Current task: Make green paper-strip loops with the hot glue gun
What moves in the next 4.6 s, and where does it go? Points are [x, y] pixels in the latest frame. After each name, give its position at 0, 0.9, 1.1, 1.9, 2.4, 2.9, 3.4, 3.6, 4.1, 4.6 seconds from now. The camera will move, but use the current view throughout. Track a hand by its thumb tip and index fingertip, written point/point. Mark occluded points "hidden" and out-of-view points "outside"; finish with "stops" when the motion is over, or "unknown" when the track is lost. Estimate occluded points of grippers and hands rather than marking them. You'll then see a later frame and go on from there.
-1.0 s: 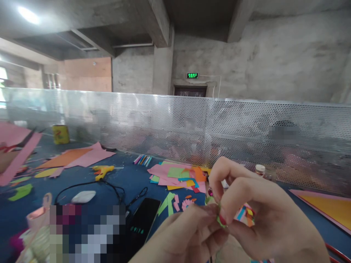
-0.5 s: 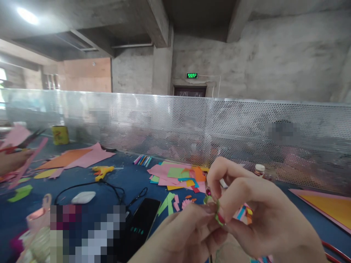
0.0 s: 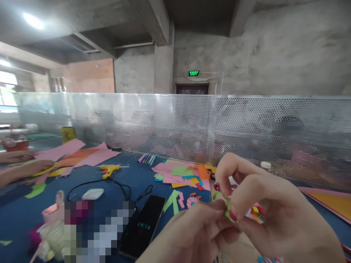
light green paper strip loop: [225, 205] [223, 192] [220, 193] [219, 189] [219, 192] [218, 190] [215, 182] [216, 182] [217, 182] [220, 180]
right hand: [235, 207]/[238, 219] [231, 194]/[236, 202] [230, 196]/[235, 204] [231, 193]/[232, 198] [231, 191]/[232, 200] [225, 194]/[229, 196] [222, 188]/[226, 185] [223, 190]/[228, 187] [224, 185]/[229, 181] [223, 183]/[226, 176]

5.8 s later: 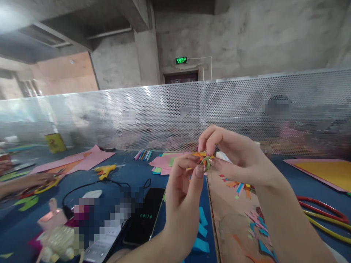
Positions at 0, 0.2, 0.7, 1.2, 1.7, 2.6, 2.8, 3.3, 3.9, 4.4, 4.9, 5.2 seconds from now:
light green paper strip loop: [207, 162] [206, 162] [207, 162] [207, 163] [207, 164] [219, 182] [221, 184] [211, 174] [206, 162] [198, 142] [177, 136] [181, 138]
left hand: [201, 165]/[205, 168] [201, 164]/[205, 167] [202, 165]/[205, 168] [202, 166]/[206, 169] [206, 170]/[209, 172] [212, 193]/[218, 193] [212, 193]/[216, 192] [205, 183]/[212, 180] [197, 172]/[201, 163] [193, 150]/[196, 147] [182, 142]/[184, 142] [184, 145]/[185, 149]
right hand: [212, 163]/[211, 158] [212, 165]/[211, 158] [213, 164]/[212, 158] [212, 162]/[213, 158] [213, 164]/[214, 159] [232, 170]/[240, 186] [230, 174]/[237, 189] [220, 167]/[233, 180] [220, 160]/[228, 174] [208, 142]/[209, 154] [186, 142]/[185, 151] [193, 138]/[189, 145]

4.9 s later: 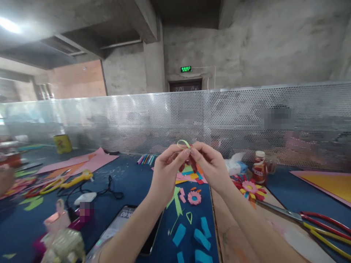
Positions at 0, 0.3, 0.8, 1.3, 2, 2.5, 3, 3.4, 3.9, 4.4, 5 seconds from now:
light green paper strip loop: [184, 144] [188, 146] [197, 155] [197, 156] [196, 156] [194, 158] [193, 158] [194, 157] [199, 159] [198, 159] [192, 159]
left hand: [189, 150]/[190, 150] [190, 153]/[191, 157] [197, 162]/[196, 165] [198, 161]/[196, 165] [198, 162]/[196, 165] [196, 163]/[198, 167] [196, 162]/[197, 167] [200, 164]/[200, 167] [200, 164]/[199, 166] [200, 164]/[197, 167] [193, 164]/[192, 167]
right hand: [193, 150]/[191, 159] [199, 146]/[195, 153] [200, 151]/[196, 154] [198, 151]/[197, 155] [198, 149]/[198, 155] [193, 160]/[192, 158] [195, 157]/[194, 161] [196, 157]/[194, 162] [203, 148]/[195, 155] [200, 153]/[199, 160] [192, 154]/[191, 159]

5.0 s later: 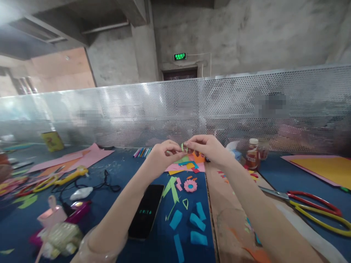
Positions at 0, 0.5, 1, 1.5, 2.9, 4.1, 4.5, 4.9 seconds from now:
light green paper strip loop: [185, 148] [168, 193] [172, 199] [170, 206] stops
thin light green paper strip: [171, 210] [171, 210] [171, 210] [172, 208] [179, 161] [183, 157] [185, 153] [183, 151]
left hand: [187, 153]/[186, 156] [167, 168]/[169, 156] [170, 172]/[173, 159] [172, 173]/[174, 160] [178, 160]/[181, 169] [180, 162]/[180, 161] [182, 157]/[181, 156] [181, 152]/[180, 152]
right hand: [185, 143]/[185, 148] [167, 188]/[170, 189] [169, 193]/[169, 189] [178, 203]/[177, 199] [184, 157]/[184, 162] [186, 160]/[185, 161] [184, 154]/[185, 156] [183, 149]/[184, 151]

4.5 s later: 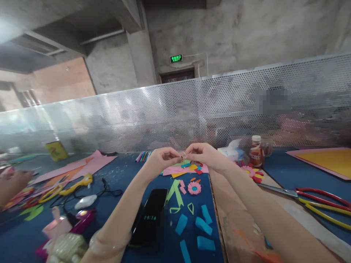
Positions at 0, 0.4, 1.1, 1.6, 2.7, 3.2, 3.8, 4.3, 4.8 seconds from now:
yellow hot glue gun: [81, 183] [81, 183] [81, 183] [81, 183] [81, 183] [83, 176] [96, 155] [160, 120] [201, 123]
right hand: [184, 156]/[186, 158] [184, 151]/[185, 153] [182, 150]/[185, 152] [185, 148]/[186, 152] [176, 173]/[178, 176] [174, 190]/[175, 194] [174, 185]/[174, 187] [162, 165]/[154, 160] [192, 134]/[172, 120]

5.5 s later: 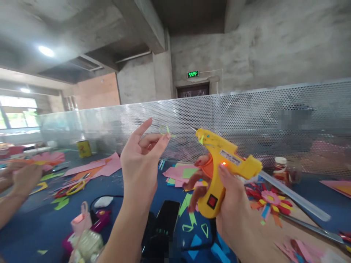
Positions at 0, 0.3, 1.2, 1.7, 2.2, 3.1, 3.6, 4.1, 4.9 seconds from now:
yellow hot glue gun: [222, 161] [215, 168] [214, 172] [215, 174] stops
left hand: [168, 135]/[152, 119] [163, 134]/[151, 123] [167, 138]/[156, 126] stops
right hand: [216, 163]/[201, 163] [198, 173]/[194, 180] [198, 175]/[200, 194] [197, 176]/[192, 176] [198, 177]/[197, 188] [197, 178]/[196, 191] [197, 179]/[192, 186] stops

